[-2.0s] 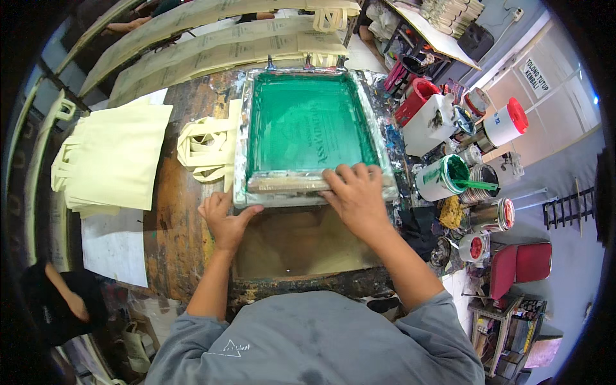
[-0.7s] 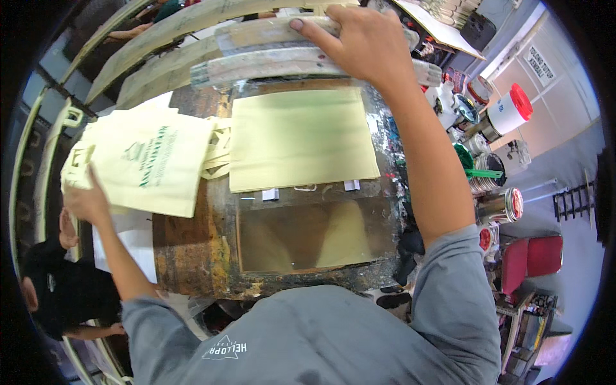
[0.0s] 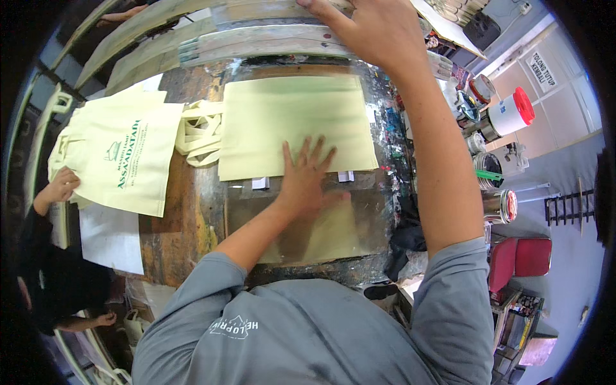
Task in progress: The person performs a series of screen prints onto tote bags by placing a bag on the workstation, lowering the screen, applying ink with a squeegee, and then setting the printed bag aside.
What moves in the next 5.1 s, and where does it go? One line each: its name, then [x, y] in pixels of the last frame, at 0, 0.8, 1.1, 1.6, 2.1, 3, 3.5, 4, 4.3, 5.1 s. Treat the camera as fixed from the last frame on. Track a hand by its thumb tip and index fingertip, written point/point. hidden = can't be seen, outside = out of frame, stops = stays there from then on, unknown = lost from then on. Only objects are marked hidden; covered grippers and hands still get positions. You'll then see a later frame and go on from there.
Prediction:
screen printing frame with green ink: [303, 40] [304, 118] [305, 123] [303, 117] [303, 117] [303, 117] [294, 93] [297, 59] [300, 51] [307, 48]
wooden squeegee: [303, 12] [311, 155] [303, 100] [297, 60] [298, 76] [307, 148] [305, 122] [306, 26] [307, 20] [321, 17]
cream tote bag: [295, 127] [217, 113] [217, 113] [217, 113] [217, 113] [217, 113] [217, 113] [289, 126] [249, 115] [145, 128]
cream tote bag: hidden hidden hidden hidden hidden hidden hidden hidden [309, 156] [301, 123]
left hand: [339, 182]/[321, 137] [272, 205]/[233, 164] [272, 208]/[234, 167] [274, 94]/[247, 56] [296, 75]/[268, 71] [298, 168]/[265, 138] [241, 156]/[212, 136] [222, 155]/[211, 155] [157, 105]/[154, 104] [338, 199]/[320, 151]
right hand: outside/[350, 19] [323, 169]/[328, 150] [315, 111]/[317, 93] [309, 68]/[309, 48] [313, 86]/[315, 66] [320, 161]/[324, 142] [308, 133]/[343, 116] [304, 23]/[348, 23] [304, 20]/[347, 21] [299, 2]/[354, 26]

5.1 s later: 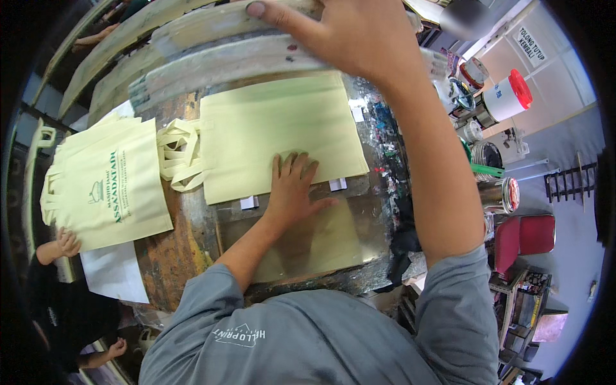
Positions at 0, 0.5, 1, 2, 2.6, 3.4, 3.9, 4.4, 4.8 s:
screen printing frame with green ink: [274, 56] [274, 77] [286, 122] [289, 135] [289, 135] [288, 128] [257, 83] [271, 60] [266, 60]
wooden squeegee: [284, 17] [276, 42] [300, 164] [275, 67] [277, 98] [296, 187] [257, 36] [279, 16] [271, 20]
cream tote bag: [281, 137] [193, 172] [193, 172] [193, 172] [193, 172] [193, 172] [274, 146] [237, 140] [111, 177]
left hand: [331, 210]/[307, 160] [238, 146]/[194, 114] [263, 214]/[220, 182] [257, 125]/[220, 84] [275, 104]/[244, 101] [245, 219]/[219, 195] [224, 181]/[196, 176] [140, 128]/[138, 129] [62, 208]/[49, 218]
right hand: [253, 5]/[326, 22] [263, 56]/[314, 39] [317, 175]/[320, 150] [291, 76]/[288, 54] [296, 106]/[297, 86] [315, 197]/[313, 179] [276, 29]/[332, 29] [278, 18]/[315, 3] [266, 9]/outside

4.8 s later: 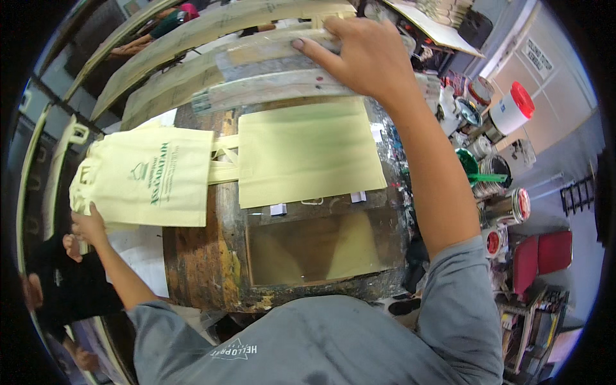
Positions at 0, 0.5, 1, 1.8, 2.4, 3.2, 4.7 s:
screen printing frame with green ink: [298, 85] [303, 79] [312, 137] [318, 152] [316, 155] [316, 155] [305, 95]
wooden squeegee: [303, 53] [305, 49] [312, 138] [308, 131] [305, 90] [312, 147] [306, 64]
cream tote bag: [149, 175] [172, 165] [172, 165] hidden hidden hidden hidden
cream tote bag: [310, 152] [312, 152] [239, 149] [239, 149] [239, 149] [239, 149] [307, 155]
left hand: [95, 196]/[80, 202] [353, 223]/[344, 177] [276, 200]/[250, 173] [289, 231]/[252, 196] [291, 121]/[264, 87] [306, 154]/[279, 152] [237, 177]/[232, 178]
right hand: [299, 45]/[334, 34] [293, 33]/[343, 45] [340, 151]/[338, 121] [329, 137]/[324, 119] [322, 95]/[316, 75] [331, 156]/[328, 136] [305, 58]/[347, 55]

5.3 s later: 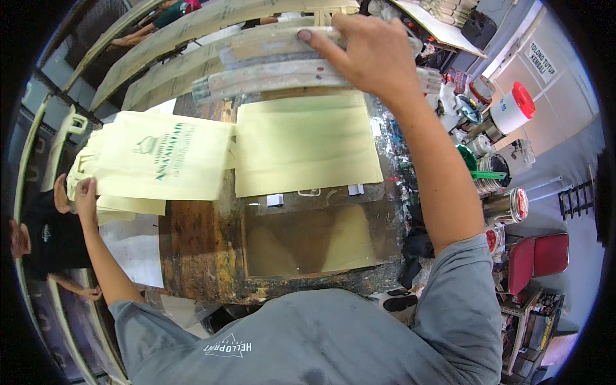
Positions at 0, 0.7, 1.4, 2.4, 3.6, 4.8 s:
screen printing frame with green ink: [306, 75] [293, 62] [311, 132] [313, 136] [313, 136] [298, 76]
wooden squeegee: [313, 44] [293, 44] [320, 146] [311, 76] [317, 168] [302, 45]
cream tote bag: [159, 157] [174, 147] [174, 147] hidden hidden hidden
cream tote bag: [306, 144] [306, 144] [243, 151] [243, 151] [243, 151] [302, 143]
left hand: [93, 176]/[91, 178] [352, 218]/[343, 178] [283, 208]/[249, 178] [278, 205]/[244, 172] [313, 172]/[286, 167] [241, 180]/[231, 181]
right hand: [305, 41]/[346, 42] [291, 20]/[343, 37] [343, 163]/[343, 135] [328, 87]/[325, 68] [332, 175]/[331, 154] [302, 46]/[344, 42]

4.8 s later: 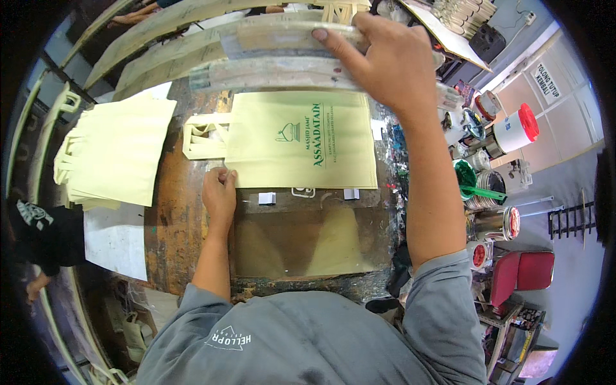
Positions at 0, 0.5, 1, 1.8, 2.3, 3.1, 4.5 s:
screen printing frame with green ink: [308, 71] [317, 82] [305, 56] [298, 114] [308, 133] [302, 131] [307, 138]
wooden squeegee: [318, 38] [328, 56] [320, 75] [309, 103] [317, 175] [308, 76] [313, 186]
cream tote bag: [300, 141] [225, 133] [178, 173] [178, 173] hidden hidden hidden
cream tote bag: hidden [341, 154] [307, 141] [300, 173] stops
left hand: [233, 173]/[222, 173] [123, 127]/[123, 129] [314, 226]/[293, 187] [256, 153]/[224, 121] [275, 212]/[241, 176] [283, 139]/[252, 96] [263, 214]/[238, 186]
right hand: [319, 40]/[363, 42] [319, 48]/[356, 38] [309, 18]/[359, 38] [327, 119]/[351, 97] [334, 188]/[340, 167] [325, 87]/[326, 65] [329, 196]/[330, 178]

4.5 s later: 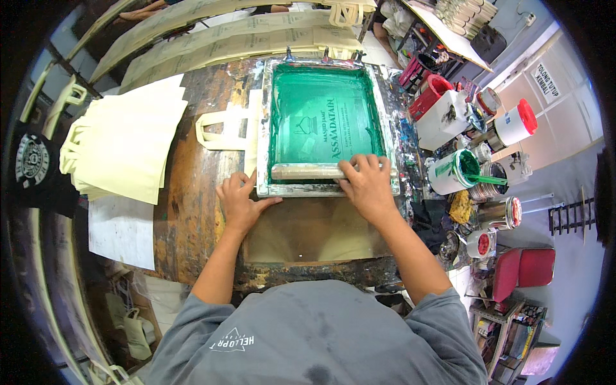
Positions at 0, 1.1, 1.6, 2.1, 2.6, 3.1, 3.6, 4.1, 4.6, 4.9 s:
screen printing frame with green ink: [323, 125] [311, 59] [313, 60] [309, 60] [312, 53] [315, 51] [336, 60] [330, 51] [331, 57] [317, 110]
wooden squeegee: [327, 172] [331, 28] [331, 28] [325, 28] [330, 21] [332, 16] [343, 31] [341, 28] [339, 26] [328, 110]
cream tote bag: [252, 130] [274, 123] [101, 164] [73, 219] [73, 219] [73, 219] hidden hidden hidden hidden
small stack of cream tote bags: [127, 142] [127, 142] [127, 142] [121, 138] [121, 136] [150, 130] [303, 128] [316, 131] [319, 133] [308, 170]
left hand: [277, 201]/[252, 173] [187, 95]/[188, 85] [51, 199]/[48, 200] [178, 141]/[161, 129] [178, 122]/[166, 121] [214, 110]/[211, 111] [364, 118]/[358, 113] [359, 205]/[349, 164] [353, 178]/[333, 142] [293, 162]/[259, 129]
right hand: [342, 182]/[344, 165] [345, 24]/[375, 27] [351, 30]/[380, 34] [352, 26]/[383, 32] [349, 19]/[376, 20] [346, 16]/[375, 20] [343, 15]/[380, 37] [338, 1]/[370, 18] [340, 23]/[375, 34] [353, 127]/[361, 98]

